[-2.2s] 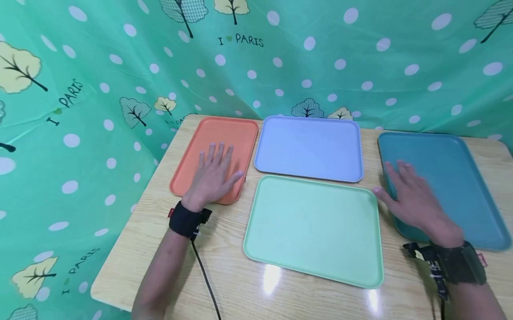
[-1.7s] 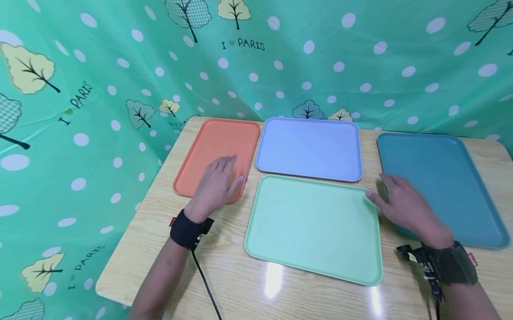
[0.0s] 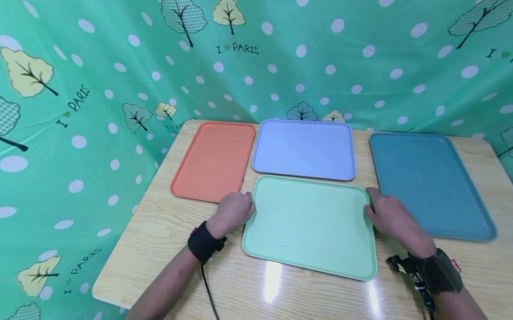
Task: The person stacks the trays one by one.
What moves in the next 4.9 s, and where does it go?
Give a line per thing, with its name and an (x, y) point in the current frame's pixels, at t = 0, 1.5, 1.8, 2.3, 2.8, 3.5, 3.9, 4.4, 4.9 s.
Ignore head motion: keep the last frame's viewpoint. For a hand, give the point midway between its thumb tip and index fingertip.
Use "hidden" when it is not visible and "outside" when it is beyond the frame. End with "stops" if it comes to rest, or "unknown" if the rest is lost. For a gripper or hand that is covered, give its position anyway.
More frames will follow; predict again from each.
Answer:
light green tray: (310, 226) (311, 238) (313, 240) (318, 243) (320, 245) (323, 247) stops
left hand: (245, 207) (251, 206) (254, 204) (259, 200) (265, 198) (273, 196) (273, 196) (257, 203) (250, 215)
right hand: (367, 197) (375, 219) (378, 227) (381, 242) (381, 255) (357, 230) (344, 216) stops

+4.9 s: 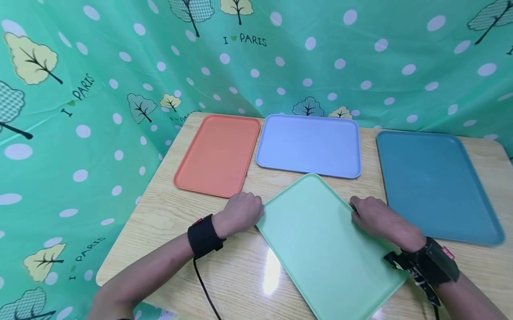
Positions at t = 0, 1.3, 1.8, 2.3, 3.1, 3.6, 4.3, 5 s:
light green tray: (329, 245) (333, 249) (332, 249) (326, 249) (319, 248) (315, 248) (314, 247) (310, 246)
left hand: (253, 211) (256, 226) (257, 218) (258, 210) (259, 204) (260, 201) (261, 197) (261, 194)
right hand: (351, 214) (359, 222) (362, 227) (363, 236) (360, 242) (358, 247) (358, 249) (354, 252)

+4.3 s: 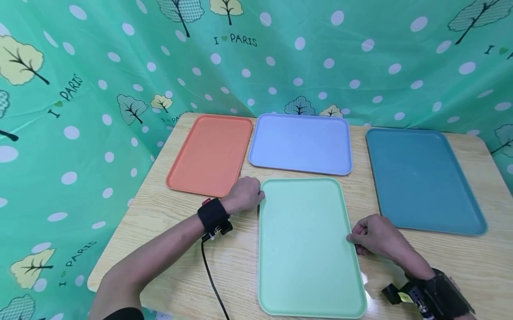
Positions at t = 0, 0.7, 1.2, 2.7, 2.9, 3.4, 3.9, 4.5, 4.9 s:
left hand: (254, 196) (254, 192) (256, 194) (257, 192) (258, 190) (272, 183) (299, 178) (321, 178) (333, 178)
right hand: (350, 244) (346, 246) (345, 248) (346, 250) (347, 250) (347, 249) (352, 246) (414, 214) (458, 197)

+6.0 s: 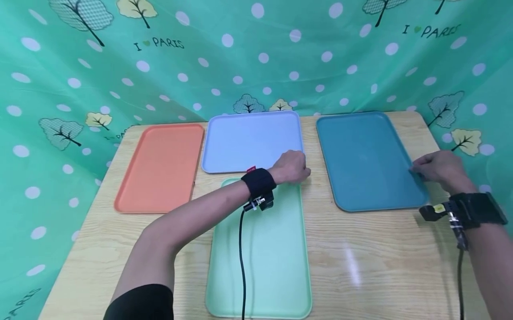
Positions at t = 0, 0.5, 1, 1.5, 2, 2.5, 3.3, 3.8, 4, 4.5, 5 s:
dark teal tray: (369, 160) (368, 160) (368, 160) (368, 160) (368, 162) (362, 160) (307, 170) (284, 180) (278, 185) (266, 196) (256, 207)
left hand: (301, 173) (314, 169) (322, 167) (321, 169) (322, 168) (315, 167) (253, 183) (229, 195) (222, 200) (213, 214) (202, 224)
right hand: (417, 168) (414, 169) (412, 171) (411, 172) (413, 173) (411, 173) (358, 178) (336, 185) (329, 189) (317, 202) (306, 215)

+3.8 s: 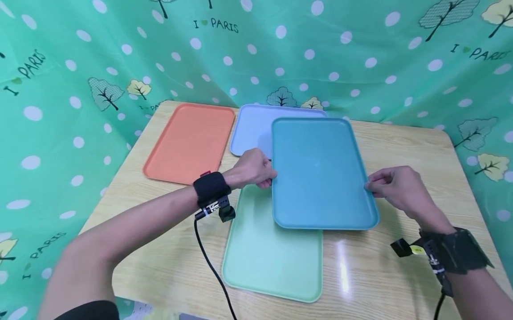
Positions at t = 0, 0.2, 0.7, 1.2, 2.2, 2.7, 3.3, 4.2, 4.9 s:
dark teal tray: (321, 172) (315, 176) (301, 184) (290, 194) (280, 217) (277, 223) stops
left hand: (266, 178) (259, 182) (248, 193) (236, 202) (227, 220) (226, 223) (226, 226) stops
right hand: (367, 185) (360, 187) (347, 198) (335, 209) (324, 236) (320, 244) (320, 249) (319, 252) (319, 253)

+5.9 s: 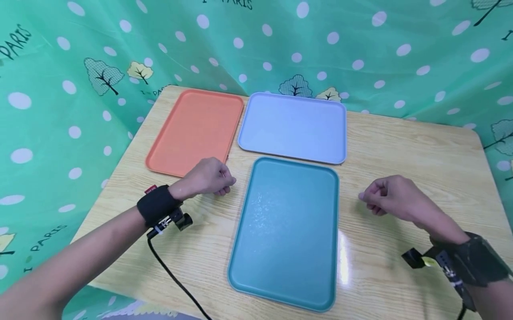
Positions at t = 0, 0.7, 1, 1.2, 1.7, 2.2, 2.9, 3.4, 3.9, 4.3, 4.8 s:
left hand: (227, 186) (232, 153) (235, 147) (235, 145) (235, 144) stops
right hand: (362, 203) (363, 191) (365, 186) (365, 186) (364, 185) (364, 181) (370, 152) (365, 129) (354, 125) (348, 129) (349, 130)

